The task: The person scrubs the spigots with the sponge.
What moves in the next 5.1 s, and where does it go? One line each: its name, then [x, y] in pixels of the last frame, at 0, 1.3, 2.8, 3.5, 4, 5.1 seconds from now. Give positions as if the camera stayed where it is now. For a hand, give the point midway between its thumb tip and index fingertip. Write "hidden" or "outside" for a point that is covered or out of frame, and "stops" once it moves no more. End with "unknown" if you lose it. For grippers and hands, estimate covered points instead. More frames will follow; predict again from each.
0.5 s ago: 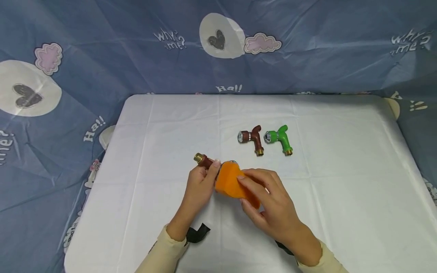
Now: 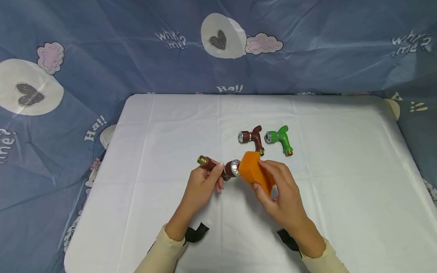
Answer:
brown spigot: [218, 168] [225, 174] [230, 179] [216, 159] [209, 143] [223, 135]
orange sponge: [256, 173] [258, 171] [258, 169] [275, 175] [279, 176] [287, 178]
left hand: [219, 170] [222, 176] [227, 178] [211, 159] [203, 150] [220, 143]
right hand: [251, 173] [254, 172] [254, 170] [270, 175] [275, 176] [283, 178]

